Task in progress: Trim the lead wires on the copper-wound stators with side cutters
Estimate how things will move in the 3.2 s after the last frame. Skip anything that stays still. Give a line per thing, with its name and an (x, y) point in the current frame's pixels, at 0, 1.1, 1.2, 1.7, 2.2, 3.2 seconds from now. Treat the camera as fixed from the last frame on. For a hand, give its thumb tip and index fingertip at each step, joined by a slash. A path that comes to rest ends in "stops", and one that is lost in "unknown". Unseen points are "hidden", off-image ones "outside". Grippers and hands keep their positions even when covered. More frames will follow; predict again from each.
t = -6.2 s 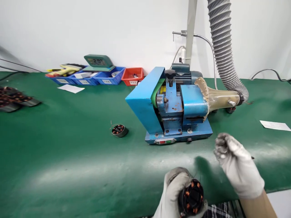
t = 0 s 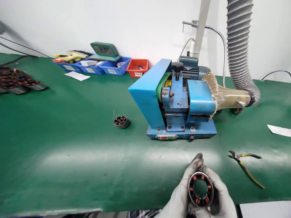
copper-wound stator: (201, 190) (209, 186) (209, 187) (209, 188) (212, 194) (214, 194)
left hand: (195, 173)/(203, 165) (198, 170)/(195, 160) (199, 166)/(194, 161) (204, 179)/(205, 173) (198, 183)/(197, 175) (206, 217)/(203, 198)
right hand: (195, 211)/(201, 175) (203, 192)/(215, 175) (202, 193)/(215, 175) (200, 192)/(215, 175) unknown

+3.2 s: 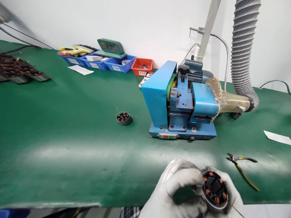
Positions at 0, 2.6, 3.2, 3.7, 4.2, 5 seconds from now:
copper-wound stator: (214, 190) (205, 190) (204, 190) (204, 191) (199, 190) (237, 147)
left hand: (207, 210)/(205, 192) (194, 206)/(186, 171) (194, 172)/(184, 171) (201, 176)/(196, 175) (193, 167)/(187, 162) unknown
right hand: (202, 188)/(207, 175) (197, 189)/(200, 174) (196, 189)/(211, 175) (197, 193)/(211, 177) (190, 196)/(205, 177) (228, 147)/(233, 142)

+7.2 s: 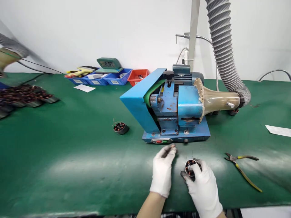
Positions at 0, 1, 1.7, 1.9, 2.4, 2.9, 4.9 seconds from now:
copper-wound stator: (121, 128) (121, 128) (121, 128) (121, 128) (121, 128) (121, 128) (129, 147)
right hand: (187, 171)/(190, 168) (187, 172)/(190, 169) (187, 174)/(189, 170) (187, 174)/(189, 169) (187, 174)/(189, 170) (187, 173)/(188, 170) (174, 174)/(172, 164)

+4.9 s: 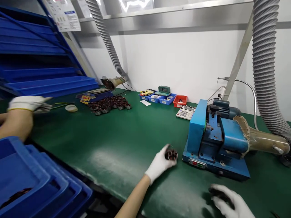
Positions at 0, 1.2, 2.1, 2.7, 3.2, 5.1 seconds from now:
copper-wound stator: (171, 156) (208, 200) (215, 209) (212, 206) (208, 200) hidden
left hand: (175, 162)/(170, 144) (209, 211)/(207, 180) outside/(219, 186) (215, 204)/(219, 209) outside/(209, 193) unknown
right hand: (212, 199)/(208, 187) (210, 192)/(208, 195) outside/(213, 199) (246, 200)/(244, 196) (224, 202)/(215, 198) unknown

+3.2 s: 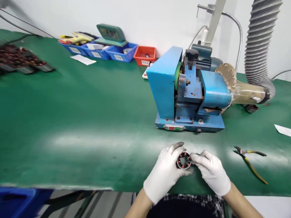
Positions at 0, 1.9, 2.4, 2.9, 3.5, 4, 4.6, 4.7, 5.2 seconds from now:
copper-wound stator: (184, 160) hidden (188, 167) (186, 162) hidden hidden hidden hidden (186, 162)
yellow-handled side cutters: (248, 158) (248, 158) (248, 158) (249, 159) (249, 159) (211, 170) (211, 170) (211, 170) (253, 166)

